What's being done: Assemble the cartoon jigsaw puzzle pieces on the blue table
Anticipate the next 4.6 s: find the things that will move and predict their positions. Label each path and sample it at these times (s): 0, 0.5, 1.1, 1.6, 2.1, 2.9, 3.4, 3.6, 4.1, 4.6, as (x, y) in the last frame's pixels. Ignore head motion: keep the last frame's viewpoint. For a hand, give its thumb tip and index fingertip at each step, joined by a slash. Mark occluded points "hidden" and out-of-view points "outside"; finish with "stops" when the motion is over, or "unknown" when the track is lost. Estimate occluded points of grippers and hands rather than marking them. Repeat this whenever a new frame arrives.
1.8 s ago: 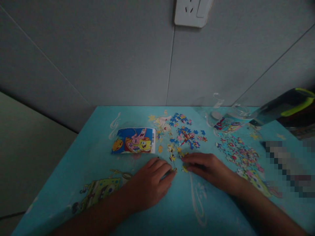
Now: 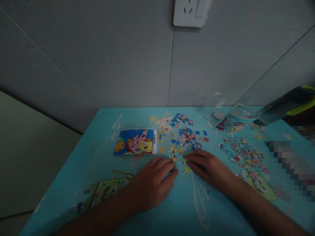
yellow and white puzzle piece: (185, 161) (186, 161) (191, 153) (191, 152) hidden hidden hidden hidden hidden hidden
yellow puzzle piece with dark markings: (174, 159) (175, 162) (175, 166) (174, 167) (175, 168) (176, 167) (177, 168) (173, 168) (171, 167) hidden
yellow patterned puzzle piece: (175, 174) (175, 178) (175, 178) (175, 178) (175, 178) (175, 178) (175, 178) (175, 178) (174, 180) hidden
orange-yellow puzzle piece: (161, 149) (161, 149) (161, 149) (162, 151) (169, 159) hidden hidden hidden hidden hidden
left hand: (172, 183)/(179, 173) (173, 185)/(179, 170) (173, 184)/(179, 176) (161, 163)/(165, 155) (162, 163)/(166, 158) (159, 168)/(163, 162) (171, 190)/(174, 181) (168, 180)/(172, 173) (164, 176)/(170, 170) (166, 176)/(166, 171)
right hand: (190, 164)/(182, 160) (190, 164)/(187, 162) (196, 154)/(193, 151) (187, 172)/(182, 166) (181, 170)/(176, 168) (187, 163)/(181, 161) (185, 170)/(179, 170) (183, 174)/(174, 171) (186, 186)/(175, 184) (197, 163)/(187, 158)

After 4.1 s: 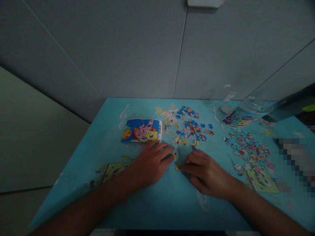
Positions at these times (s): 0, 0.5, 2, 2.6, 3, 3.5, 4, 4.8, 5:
left hand: (168, 163)/(174, 158) (170, 163)/(170, 159) (172, 175)/(177, 169) (166, 167)/(166, 164) (165, 165)/(165, 163) stops
right hand: (189, 174)/(178, 170) (201, 153)/(192, 148) (188, 168)/(180, 163) (200, 158)/(191, 152) (198, 155)/(188, 148) (202, 158)/(190, 154) (204, 160)/(193, 156) (218, 150)/(208, 153) (214, 153)/(206, 157)

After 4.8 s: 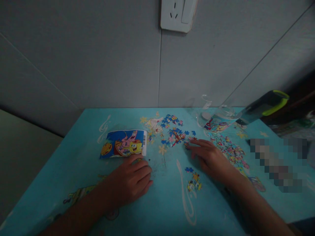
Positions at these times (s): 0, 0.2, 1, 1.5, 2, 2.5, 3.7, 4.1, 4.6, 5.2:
blue puzzle piece: (193, 133) (193, 133) (193, 133) (193, 133) (189, 147) (178, 154) hidden hidden hidden hidden
left hand: (151, 179)/(151, 179) (151, 179)/(151, 179) (151, 179)/(151, 180) (151, 179)/(151, 180) (152, 180)/(152, 179) (152, 180)/(152, 179) (151, 173)/(146, 173) (155, 185)/(158, 178) (154, 182)/(156, 173) (155, 184)/(154, 178)
right hand: (202, 157)/(192, 160) (198, 160)/(191, 165) (205, 152)/(196, 152) (206, 147)/(195, 144) (199, 153)/(188, 145) (181, 158)/(177, 151) (182, 173)/(167, 168) (186, 157)/(174, 147) (176, 170)/(159, 167) (171, 172)/(158, 169)

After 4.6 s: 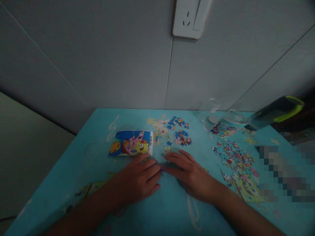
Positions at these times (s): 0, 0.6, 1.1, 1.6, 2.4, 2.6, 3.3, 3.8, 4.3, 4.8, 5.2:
left hand: (160, 182)/(162, 173) (160, 184)/(160, 178) (160, 182)/(160, 176) (158, 179)/(155, 177) (158, 180)/(162, 169) (159, 188)/(163, 175) (158, 189)/(155, 185) (158, 187)/(156, 185) (158, 187)/(156, 185) (154, 178)/(154, 177) (158, 182)/(160, 179)
right hand: (182, 172)/(165, 168) (177, 174)/(164, 170) (185, 158)/(169, 146) (188, 161)/(172, 150) (180, 175)/(164, 175) (185, 165)/(173, 161) (192, 167)/(180, 163) (195, 161)/(181, 153) (204, 155)/(195, 152) (190, 162)/(189, 162) (176, 166)/(172, 164)

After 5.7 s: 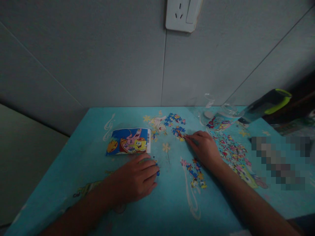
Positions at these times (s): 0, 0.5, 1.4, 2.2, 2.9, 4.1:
left hand: (157, 181)/(158, 178) (156, 174)/(158, 170) (157, 174)/(159, 168) (157, 173)/(159, 168) (153, 169)/(155, 166) (157, 178)/(162, 176)
right hand: (187, 139)/(186, 138) (166, 171)/(163, 170) (189, 146)/(187, 147) (187, 145)/(185, 141) (185, 154)/(180, 153) (182, 137)/(181, 133)

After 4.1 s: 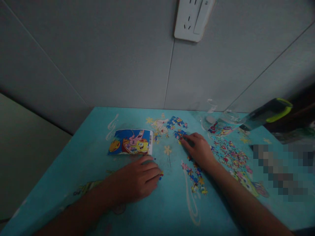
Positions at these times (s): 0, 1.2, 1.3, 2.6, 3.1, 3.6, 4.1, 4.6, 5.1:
left hand: (158, 180)/(163, 178) (159, 176)/(163, 165) (158, 175)/(161, 165) (158, 178)/(159, 170) (158, 178)/(159, 170) (157, 174)/(159, 170) (151, 169)/(149, 169) (147, 155)/(145, 153) (147, 155)/(148, 154)
right hand: (184, 140)/(183, 137) (187, 146)/(184, 144) (186, 146)/(183, 145) (198, 150)/(188, 149) (199, 159)/(189, 160) (173, 140)/(170, 138) (170, 137)/(170, 135) (162, 147)/(159, 148) (164, 148)/(160, 147)

